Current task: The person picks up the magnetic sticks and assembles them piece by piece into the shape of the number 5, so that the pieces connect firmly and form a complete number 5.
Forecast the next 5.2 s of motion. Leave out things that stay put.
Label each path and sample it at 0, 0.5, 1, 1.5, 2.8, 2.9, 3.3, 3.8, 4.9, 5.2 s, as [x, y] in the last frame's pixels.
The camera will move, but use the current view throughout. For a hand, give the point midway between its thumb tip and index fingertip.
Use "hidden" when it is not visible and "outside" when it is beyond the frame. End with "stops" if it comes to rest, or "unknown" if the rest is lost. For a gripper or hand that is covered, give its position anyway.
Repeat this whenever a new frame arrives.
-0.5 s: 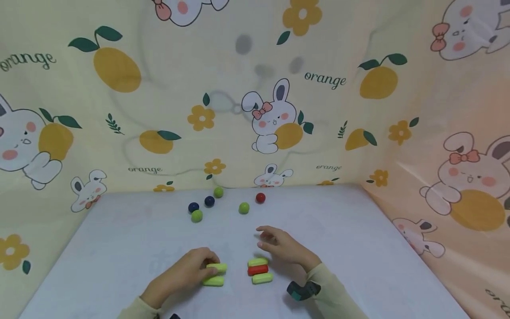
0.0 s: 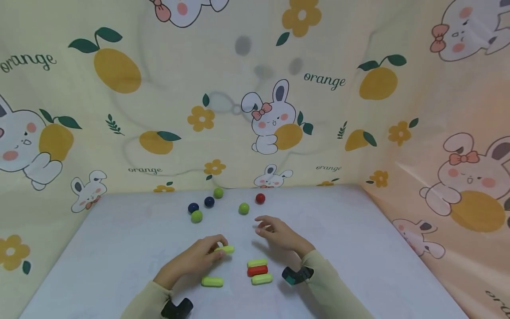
light green magnetic stick: [225, 250] [222, 241] [222, 241] [225, 237] [234, 235] stops
green magnetic ball: [244, 208] [244, 208] [244, 210] [252, 221] [248, 234] stops
green magnetic ball: [197, 216] [197, 216] [197, 216] [197, 216] [197, 216] [197, 216] [197, 216] [197, 217] [207, 229] [211, 232]
left hand: [231, 250] [229, 241] [228, 241] [230, 237] [232, 233] [229, 229] [202, 210] [200, 215] [213, 228] [219, 231]
right hand: [259, 225] [254, 216] [248, 212] [256, 221] [250, 234] stops

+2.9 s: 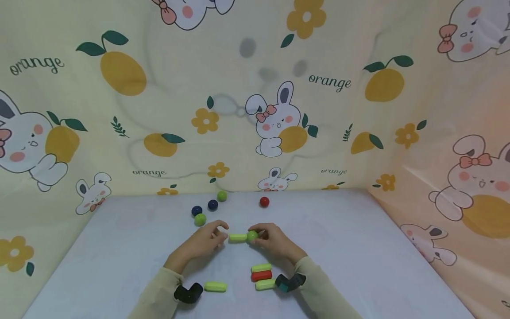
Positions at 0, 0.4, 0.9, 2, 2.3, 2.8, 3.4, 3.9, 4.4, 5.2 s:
green magnetic ball: [200, 220] [200, 220] [201, 220] [210, 232] [215, 235] [224, 239] stops
left hand: [233, 232] [206, 213] [204, 218] [216, 232] [222, 235] [232, 239] [230, 238] [223, 236] [221, 224] [231, 236]

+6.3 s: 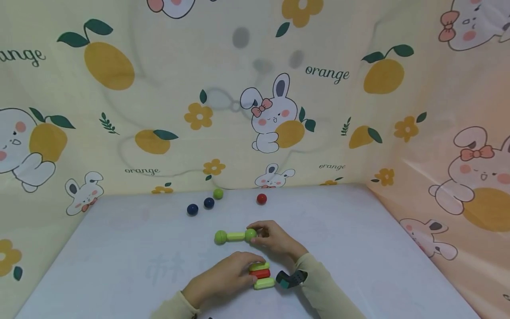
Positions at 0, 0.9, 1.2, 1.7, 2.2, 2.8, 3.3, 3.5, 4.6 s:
light green magnetic stick: [260, 266] [253, 271] [246, 269] [237, 261] [226, 257] [217, 250] stops
left hand: [266, 271] [260, 270] [252, 268] [242, 266] [229, 262] [222, 255] [225, 253] stops

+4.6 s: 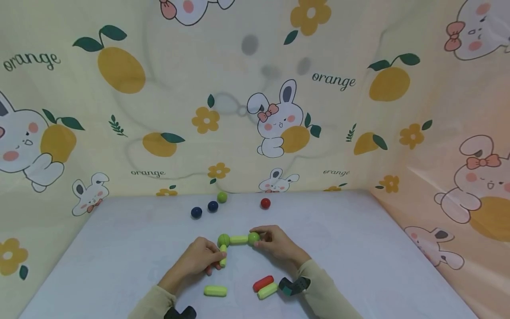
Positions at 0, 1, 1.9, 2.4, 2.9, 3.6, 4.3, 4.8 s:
dark blue magnetic ball: [197, 213] [197, 213] [197, 213] [197, 213] [197, 213] [196, 214] [195, 232] [198, 246]
left hand: [230, 257] [219, 244] [197, 224] [193, 219] [195, 212] [203, 213] [203, 232] [207, 246]
right hand: [256, 238] [256, 238] [252, 238] [246, 236] [233, 234] [228, 239] stops

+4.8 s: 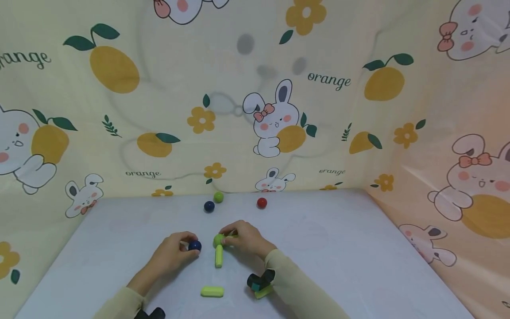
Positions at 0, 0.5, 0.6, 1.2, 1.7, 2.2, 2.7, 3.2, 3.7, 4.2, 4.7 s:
dark blue magnetic ball: [194, 246] [200, 264] [201, 265] [209, 271] [216, 271] [219, 272] [220, 271] [219, 271] [220, 272] [220, 269] [220, 264]
left hand: [204, 246] [211, 265] [211, 267] [219, 274] [225, 273] [225, 272] [227, 266] [227, 266] [228, 265] [228, 263] [228, 258]
right hand: [225, 238] [225, 237] [225, 237] [225, 237] [225, 237] [225, 237] [225, 237] [234, 226] [241, 228] [246, 229] [262, 248]

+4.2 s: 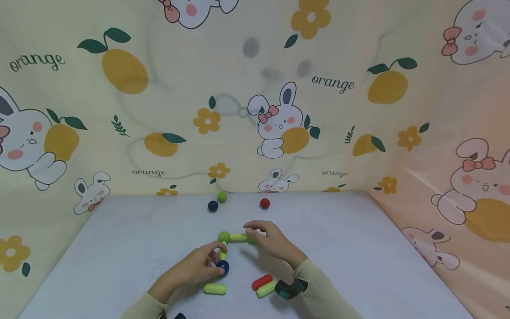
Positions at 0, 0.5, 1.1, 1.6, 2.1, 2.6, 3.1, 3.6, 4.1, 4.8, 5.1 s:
red magnetic stick: [262, 282] [262, 282] [262, 282] [262, 282] [262, 282] [263, 280] [258, 265] [248, 250] [244, 254] [239, 259] [239, 260]
right hand: [249, 229] [265, 247] [267, 269] [267, 274] [269, 278] [270, 275] [265, 262] [255, 249] [251, 254] [247, 258] [247, 258]

